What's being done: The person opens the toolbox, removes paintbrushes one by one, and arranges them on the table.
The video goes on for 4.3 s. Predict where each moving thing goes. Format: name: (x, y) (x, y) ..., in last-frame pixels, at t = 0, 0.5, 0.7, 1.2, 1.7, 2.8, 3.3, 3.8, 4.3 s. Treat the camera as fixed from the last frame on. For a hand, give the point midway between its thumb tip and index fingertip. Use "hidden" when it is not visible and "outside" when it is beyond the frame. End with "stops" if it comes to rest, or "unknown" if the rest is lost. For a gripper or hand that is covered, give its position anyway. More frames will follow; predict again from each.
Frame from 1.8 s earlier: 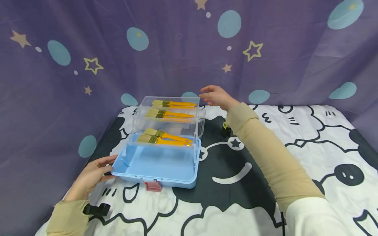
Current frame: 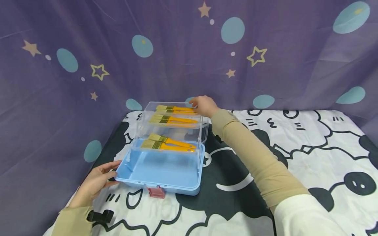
orange-handled paintbrush: (177, 108) (177, 108) (178, 108) (178, 108) (177, 108) (174, 101) (178, 96) (184, 92) (191, 89)
right hand: (187, 107) (187, 108) (187, 109) (188, 108) (188, 108) (186, 104) (189, 102) (193, 102) (196, 103)

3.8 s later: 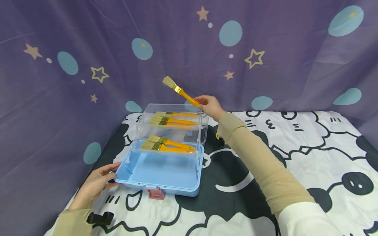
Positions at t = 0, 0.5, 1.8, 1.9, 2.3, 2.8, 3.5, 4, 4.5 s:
orange-handled paintbrush: (183, 94) (190, 91) (207, 90) (210, 93) (218, 102) (230, 114) (237, 127) (231, 134) (230, 138)
right hand: (192, 103) (195, 105) (210, 105) (212, 107) (219, 115) (232, 126) (237, 138) (229, 142) (227, 145)

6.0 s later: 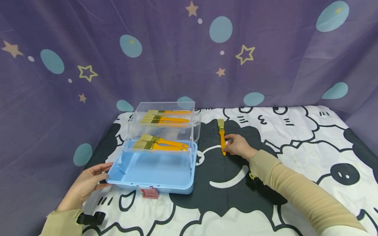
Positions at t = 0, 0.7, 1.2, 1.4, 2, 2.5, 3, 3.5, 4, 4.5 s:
right hand: (220, 144) (221, 142) (221, 139) (222, 139) (221, 135) (217, 129) (212, 122) (209, 108) (202, 97) (188, 97)

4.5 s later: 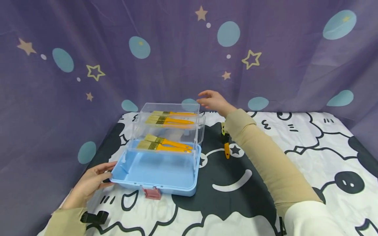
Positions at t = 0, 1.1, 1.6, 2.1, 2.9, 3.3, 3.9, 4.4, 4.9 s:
right hand: (194, 99) (179, 108) (179, 110) stops

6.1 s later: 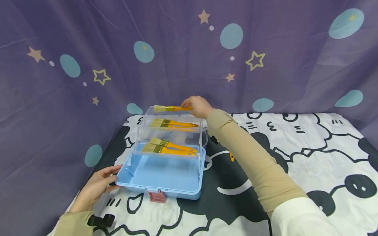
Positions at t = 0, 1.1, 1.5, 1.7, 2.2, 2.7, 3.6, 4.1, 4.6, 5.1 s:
orange-handled paintbrush: (176, 109) (181, 109) (186, 110) (189, 111) (198, 110) (212, 107) (234, 117) (241, 126) (243, 132) (242, 136)
right hand: (183, 108) (187, 112) (191, 117) (193, 119) (201, 119) (214, 117) (234, 125) (240, 132) (241, 137) (241, 140)

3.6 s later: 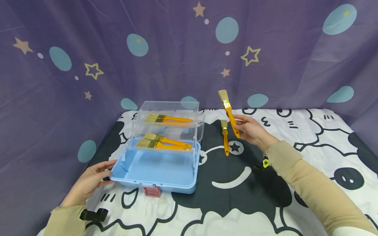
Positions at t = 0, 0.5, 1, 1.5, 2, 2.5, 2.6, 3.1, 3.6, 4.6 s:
orange-handled paintbrush: (229, 113) (236, 122) (237, 127) (236, 132) (235, 134) (234, 135) stops
right hand: (229, 121) (234, 128) (236, 133) (235, 135) (232, 137) (232, 139) stops

